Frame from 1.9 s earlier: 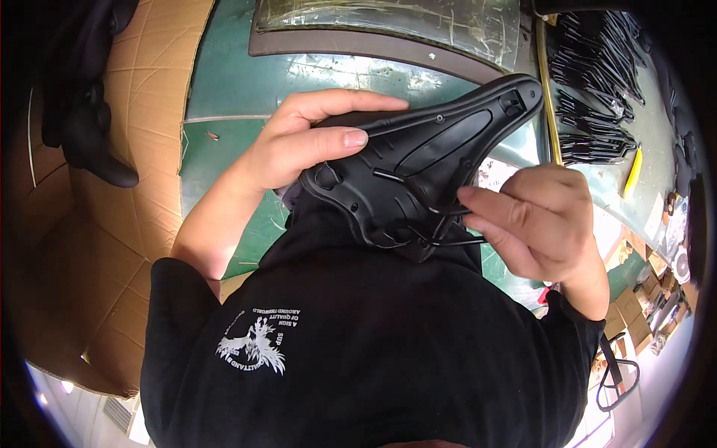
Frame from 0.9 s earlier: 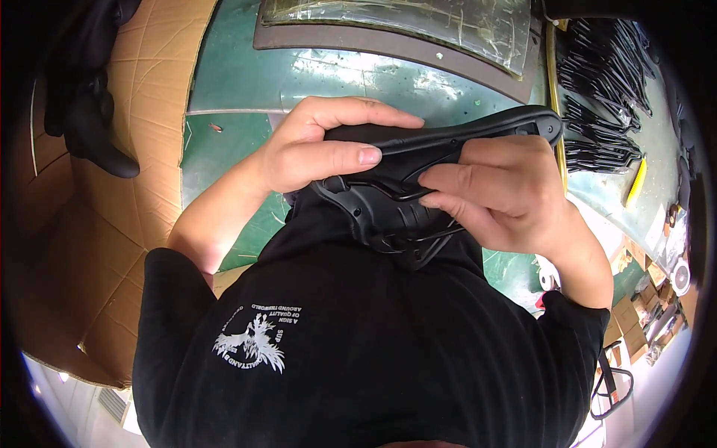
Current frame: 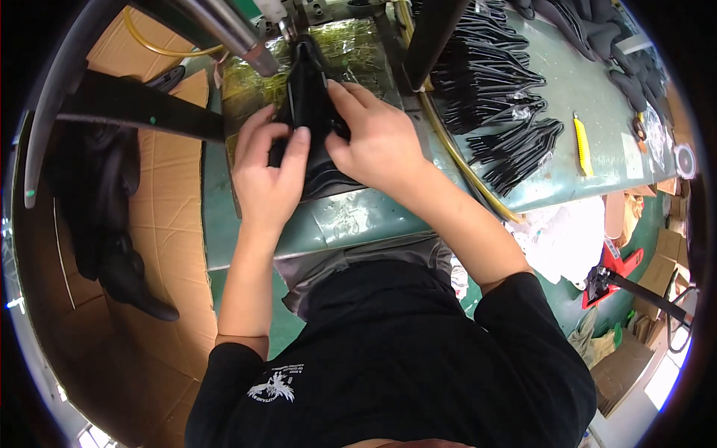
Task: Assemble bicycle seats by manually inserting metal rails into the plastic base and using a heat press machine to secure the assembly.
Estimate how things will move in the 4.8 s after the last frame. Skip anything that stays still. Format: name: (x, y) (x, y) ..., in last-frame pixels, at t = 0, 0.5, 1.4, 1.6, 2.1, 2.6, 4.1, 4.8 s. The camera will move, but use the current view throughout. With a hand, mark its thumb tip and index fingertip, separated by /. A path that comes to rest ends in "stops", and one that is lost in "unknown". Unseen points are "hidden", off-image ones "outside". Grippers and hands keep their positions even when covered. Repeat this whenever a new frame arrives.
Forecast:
black bicycle saddle: (310, 129) (300, 108) (412, 177) (567, 60) hidden hidden hidden hidden
black metal saddle rail: (310, 110) (296, 85) hidden hidden hidden hidden hidden hidden
black bicycle saddle: (129, 280) (129, 280) (129, 280) (129, 280) (128, 275) (127, 272) (297, 221) (353, 265)
black metal saddle rail: hidden hidden hidden hidden hidden hidden (413, 206) (385, 281)
left hand: (292, 129)/(284, 127) (288, 106)/(278, 113) (286, 162)/(313, 133) (224, 176)/(235, 159) (130, 244)/(128, 239) (148, 285)/(143, 303) (263, 225)/(258, 198) (314, 257)/(327, 234)
right hand: (335, 131)/(332, 85) (311, 107)/(321, 62) (429, 152)/(438, 110) (519, 110)/(535, 95) outside (533, 111)/(517, 69) (444, 223)/(417, 180) (394, 267)/(374, 255)

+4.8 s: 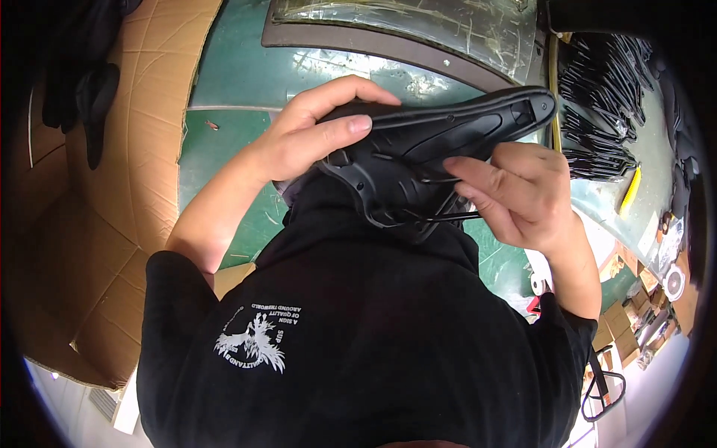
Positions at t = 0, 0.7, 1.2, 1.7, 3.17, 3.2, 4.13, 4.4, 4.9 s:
black bicycle saddle: (414, 157) (411, 153) (436, 153) (448, 156) hidden hidden hidden hidden hidden
black metal saddle rail: (448, 198) (426, 204) (421, 189) (414, 191) outside outside hidden hidden hidden
left hand: (367, 123)/(391, 102) (365, 156)/(401, 123) (357, 143)/(389, 114) (356, 146)/(389, 113) outside outside outside (232, 1)/outside (128, 51)/(98, 64)
right hand: (463, 186)/(454, 159) (434, 195)/(423, 168) (410, 169)/(413, 151) (407, 175)/(415, 160) outside outside (667, 119)/(664, 117) unknown

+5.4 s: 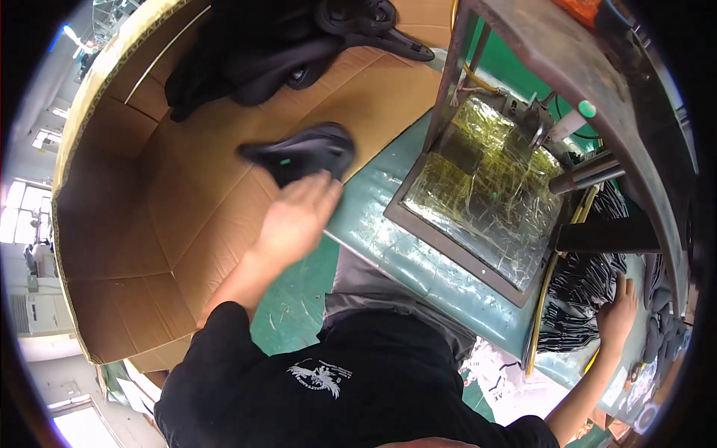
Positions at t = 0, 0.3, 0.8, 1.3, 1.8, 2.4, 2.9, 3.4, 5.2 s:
black bicycle saddle with green sticker: (305, 157) (352, 162) (338, 210) (429, 321) (440, 326) (444, 327) (438, 329) (442, 324) (499, 328)
black metal saddle rail: hidden hidden (519, 316) (454, 349) (452, 352) (448, 357) (436, 351) (438, 345) (508, 316)
left hand: (320, 210)/(332, 186) (314, 206)/(331, 187) (303, 215)/(312, 191) (401, 304)/(424, 281) (413, 316)/(437, 291) (419, 316)/(442, 297) (413, 317)/(438, 300) (408, 307)/(433, 290) (493, 280)/(509, 257)
right hand: (614, 309)/(620, 272) (610, 305)/(620, 268) (534, 328)/(539, 309) (470, 339)/(469, 326) (466, 346)/(470, 332) (456, 359)/(462, 342) (442, 345)/(447, 332) (440, 336)/(451, 325) (543, 277)/(549, 261)

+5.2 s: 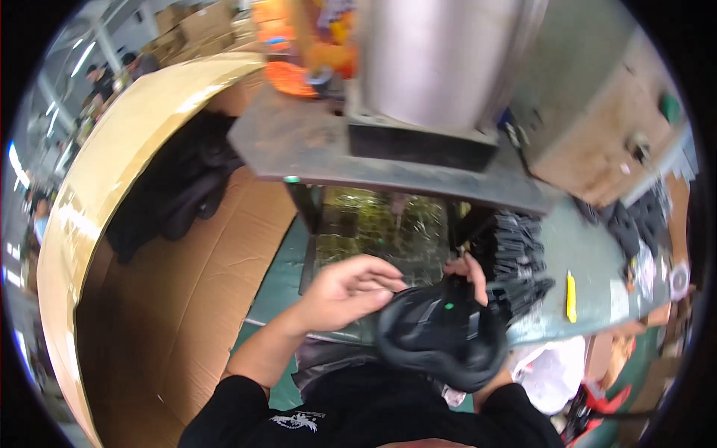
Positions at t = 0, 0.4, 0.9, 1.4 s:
black bicycle saddle with green sticker: (443, 330) (577, 235) hidden hidden
left hand: (378, 296)/(388, 274) (261, 271)/(268, 262) (218, 288)/(220, 274) (276, 39)/outside
right hand: (457, 270)/(457, 255) (547, 264)/(556, 254) (569, 138)/(591, 141) (537, 255)/(553, 236)

